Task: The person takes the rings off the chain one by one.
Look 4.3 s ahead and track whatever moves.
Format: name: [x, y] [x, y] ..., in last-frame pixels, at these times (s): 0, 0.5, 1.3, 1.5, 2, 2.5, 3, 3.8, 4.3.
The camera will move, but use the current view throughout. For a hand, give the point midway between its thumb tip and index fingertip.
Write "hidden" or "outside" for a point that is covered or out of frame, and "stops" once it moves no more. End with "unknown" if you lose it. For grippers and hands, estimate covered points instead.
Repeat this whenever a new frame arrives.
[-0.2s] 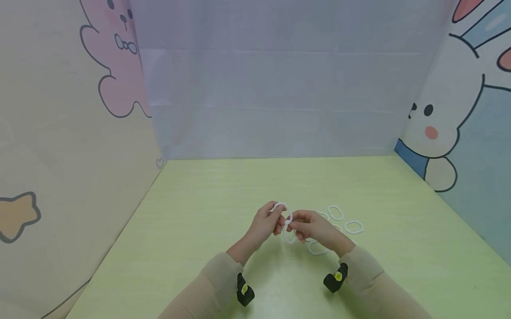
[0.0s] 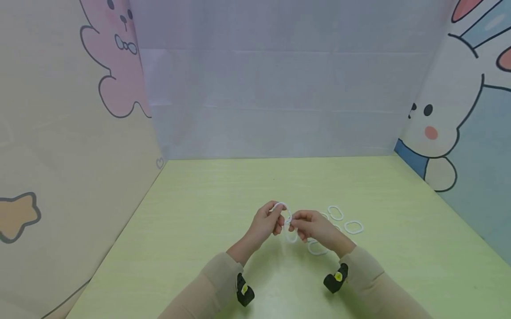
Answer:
white oval plastic ring: [291, 229] [294, 220] [293, 219] [294, 218] [294, 218] [293, 218] [294, 222] [291, 229] [288, 236]
white oval plastic ring: [281, 212] [280, 213] [279, 216] [279, 216] [279, 216] [279, 216] [279, 214] [276, 215] [271, 217]
left hand: [283, 208] [283, 210] [285, 216] [285, 217] [285, 216] [284, 215] [277, 208] [273, 206] [267, 208]
right hand: [289, 224] [292, 213] [291, 212] [291, 212] [291, 212] [290, 212] [290, 213] [290, 221] [288, 228]

